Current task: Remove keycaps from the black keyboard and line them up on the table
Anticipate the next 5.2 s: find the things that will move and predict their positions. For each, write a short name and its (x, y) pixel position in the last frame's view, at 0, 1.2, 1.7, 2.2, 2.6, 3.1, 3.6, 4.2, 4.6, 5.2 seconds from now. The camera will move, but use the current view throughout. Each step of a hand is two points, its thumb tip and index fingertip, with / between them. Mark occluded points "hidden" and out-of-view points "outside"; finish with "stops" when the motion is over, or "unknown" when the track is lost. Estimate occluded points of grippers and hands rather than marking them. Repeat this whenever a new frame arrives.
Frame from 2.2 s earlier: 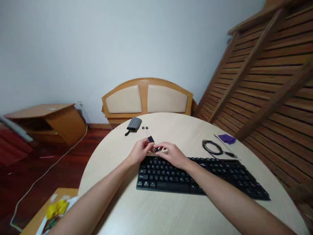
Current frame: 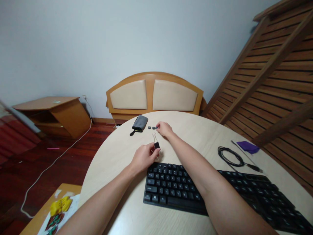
black binder clip: (156, 145) (164, 150) (165, 152) (167, 154) (169, 158) (165, 152) (166, 151) (164, 149) stops
left hand: (160, 149)/(158, 154) (168, 154)/(166, 158) (171, 157)/(168, 161) (171, 159)/(167, 164) (171, 162)/(167, 166) (169, 157)/(164, 162) (170, 156)/(164, 162) (170, 155)/(168, 156) stops
right hand: (157, 130)/(156, 127) (171, 153)/(168, 153) (173, 162)/(169, 165) (174, 164)/(170, 166) (173, 167)/(170, 166) (170, 167)/(169, 167) (170, 169)/(169, 164) (172, 165)/(169, 155) (172, 163)/(170, 157) (171, 166)/(170, 159)

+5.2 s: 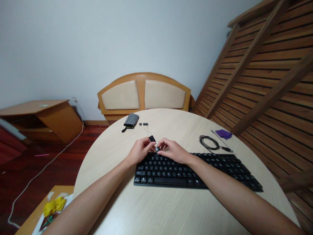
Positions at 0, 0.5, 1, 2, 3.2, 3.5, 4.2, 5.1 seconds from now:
black keycap: (157, 149) (158, 149) (157, 150) (157, 129) (150, 123) stops
right hand: (158, 153)/(157, 147) (158, 153)/(156, 149) (158, 153)/(156, 149) (158, 131)/(156, 129) (151, 124)/(150, 123) (151, 124)/(150, 123) (150, 125)/(150, 123) (162, 155)/(160, 150)

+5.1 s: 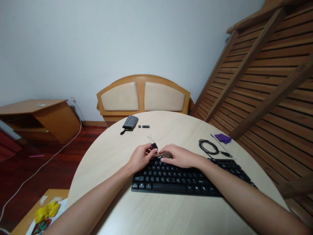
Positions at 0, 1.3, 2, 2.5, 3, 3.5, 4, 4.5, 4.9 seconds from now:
black binder clip: (154, 146) (154, 146) (157, 148) (160, 152) (156, 147) (157, 147) (155, 146) (154, 144) (157, 146)
left hand: (157, 150)/(158, 153) (158, 149)/(156, 154) (159, 152)/(157, 158) (162, 156)/(158, 161) (159, 151)/(157, 157) (160, 151)/(158, 159) (159, 150)/(158, 157) (159, 148)/(158, 155) (160, 149)/(158, 158)

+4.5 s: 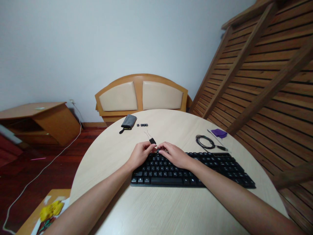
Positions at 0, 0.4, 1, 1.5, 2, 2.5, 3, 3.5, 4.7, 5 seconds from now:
black keycap: (158, 149) (158, 150) (159, 153) (159, 154) (158, 154) (158, 155) (158, 154) (159, 154) (153, 128) (151, 125)
right hand: (160, 152)/(157, 150) (160, 157)/(158, 148) (159, 156)/(157, 151) (159, 156)/(157, 152) (159, 156)/(157, 153) (159, 157)/(158, 154) (159, 157)/(158, 153) (158, 157)/(157, 154) (154, 129)/(153, 128) (152, 126)/(151, 125)

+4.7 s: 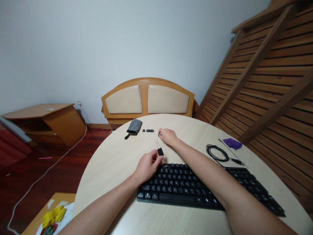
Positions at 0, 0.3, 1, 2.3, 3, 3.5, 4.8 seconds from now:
black binder clip: (160, 152) (160, 152) (160, 152) (167, 156) (177, 152) (174, 157) (177, 155)
left hand: (163, 156)/(161, 161) (163, 156)/(161, 161) (163, 157)/(161, 161) (168, 161)/(164, 165) (173, 170)/(170, 166) (172, 171)/(169, 167) (173, 170)/(171, 168)
right hand: (161, 135)/(159, 134) (159, 132)/(157, 131) (156, 132)/(156, 129) (175, 155)/(170, 153) (175, 152)/(175, 153) (173, 160)/(173, 160) (173, 159)/(175, 159)

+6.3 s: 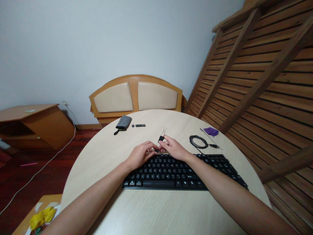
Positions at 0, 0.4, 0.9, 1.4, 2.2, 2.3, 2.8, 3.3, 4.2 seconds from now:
black binder clip: (161, 139) (161, 139) (161, 139) (169, 139) (170, 143) stops
black keycap: (157, 151) (158, 150) (157, 151) (149, 135) (147, 125) stops
left hand: (156, 152)/(159, 151) (155, 152)/(160, 150) (156, 153)/(161, 151) (149, 136)/(149, 134) (147, 126)/(148, 125) (147, 126)/(148, 125) (147, 126)/(148, 125) (147, 126)/(147, 125) (159, 156)/(162, 154)
right hand: (158, 142)/(161, 144) (159, 142)/(161, 145) (158, 142)/(162, 145) (167, 142)/(169, 145) (167, 145)/(169, 148) (167, 145)/(169, 148) (167, 145)/(169, 148) (167, 145)/(169, 148) (166, 146)/(167, 148)

